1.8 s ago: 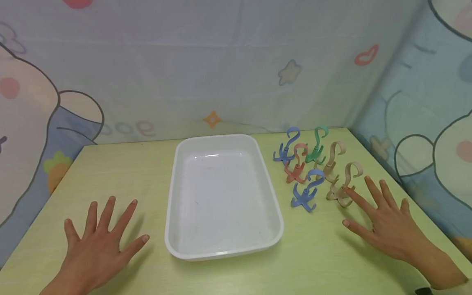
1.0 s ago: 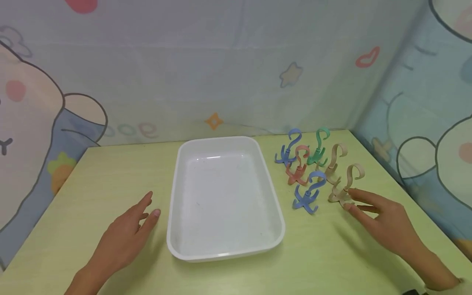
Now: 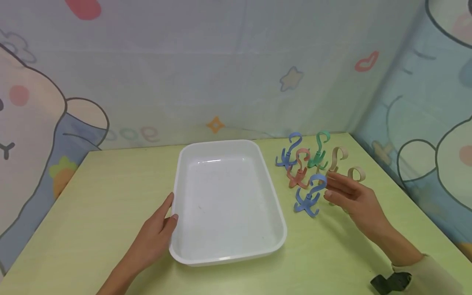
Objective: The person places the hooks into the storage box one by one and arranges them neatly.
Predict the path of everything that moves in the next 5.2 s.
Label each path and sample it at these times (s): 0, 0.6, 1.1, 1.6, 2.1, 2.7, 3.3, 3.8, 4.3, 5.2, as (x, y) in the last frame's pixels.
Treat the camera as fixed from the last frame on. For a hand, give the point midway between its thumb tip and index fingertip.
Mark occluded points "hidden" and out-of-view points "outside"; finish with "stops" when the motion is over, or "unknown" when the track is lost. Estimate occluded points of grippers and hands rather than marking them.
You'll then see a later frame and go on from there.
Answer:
blue plastic multi-prong hook: (310, 197) (310, 197) (309, 197) (307, 198) (307, 200) (308, 195) (304, 185) (297, 177) (286, 174) (274, 170)
right hand: (320, 181) (312, 178) (309, 180) (310, 179) (311, 178) (312, 171) (310, 160) (300, 153) (291, 148) (278, 144)

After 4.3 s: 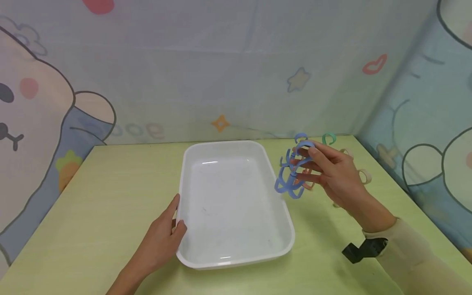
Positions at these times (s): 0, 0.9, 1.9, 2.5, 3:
blue plastic multi-prong hook: (293, 174) (281, 169) (271, 166) (262, 164) (253, 163)
right hand: (298, 148) (286, 143) (275, 138) (265, 137) (257, 137)

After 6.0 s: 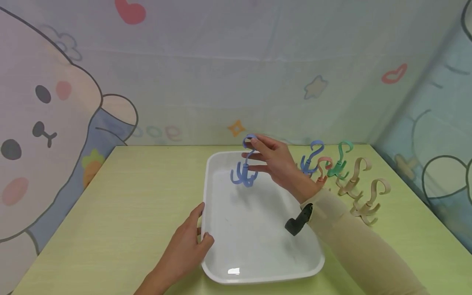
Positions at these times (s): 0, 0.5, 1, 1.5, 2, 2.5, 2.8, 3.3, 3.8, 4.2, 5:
blue plastic multi-prong hook: (246, 165) (239, 165) (235, 165) (234, 165) (234, 166) (233, 167) (232, 167) (231, 168) (229, 169) (227, 169) (225, 171)
right hand: (247, 140) (241, 141) (237, 141) (236, 141) (235, 143) (233, 144) (232, 144) (231, 145) (228, 147) (226, 148) (223, 150)

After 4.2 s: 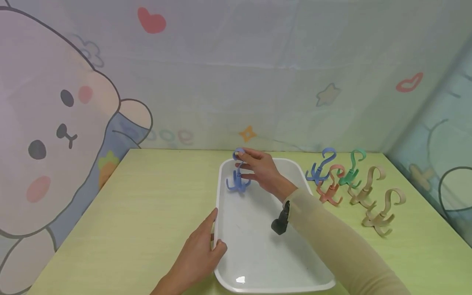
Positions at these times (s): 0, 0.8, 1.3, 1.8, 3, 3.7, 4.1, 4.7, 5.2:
right hand: (237, 152) (234, 154) (235, 154) (242, 147) (248, 144) (250, 144) (254, 144) (259, 144) (261, 145)

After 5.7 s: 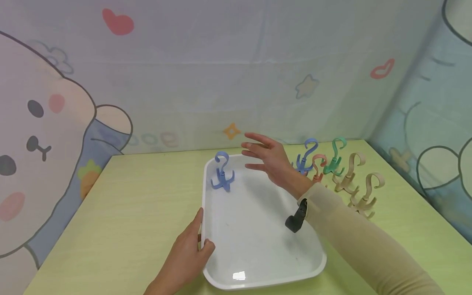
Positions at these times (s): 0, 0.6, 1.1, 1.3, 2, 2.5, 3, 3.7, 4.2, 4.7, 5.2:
right hand: (245, 141) (249, 140) (254, 140) (256, 141) (263, 142) (270, 141) (276, 141) (285, 143) (293, 146) (297, 149) (299, 151)

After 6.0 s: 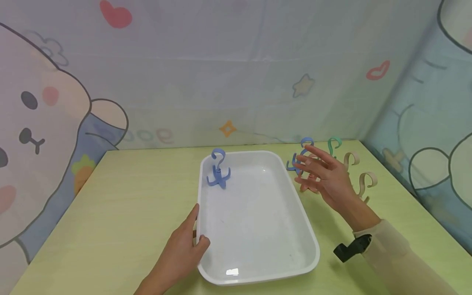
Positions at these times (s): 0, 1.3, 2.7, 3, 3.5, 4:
right hand: (299, 153) (307, 161) (326, 166) (330, 169) (336, 171) (341, 174)

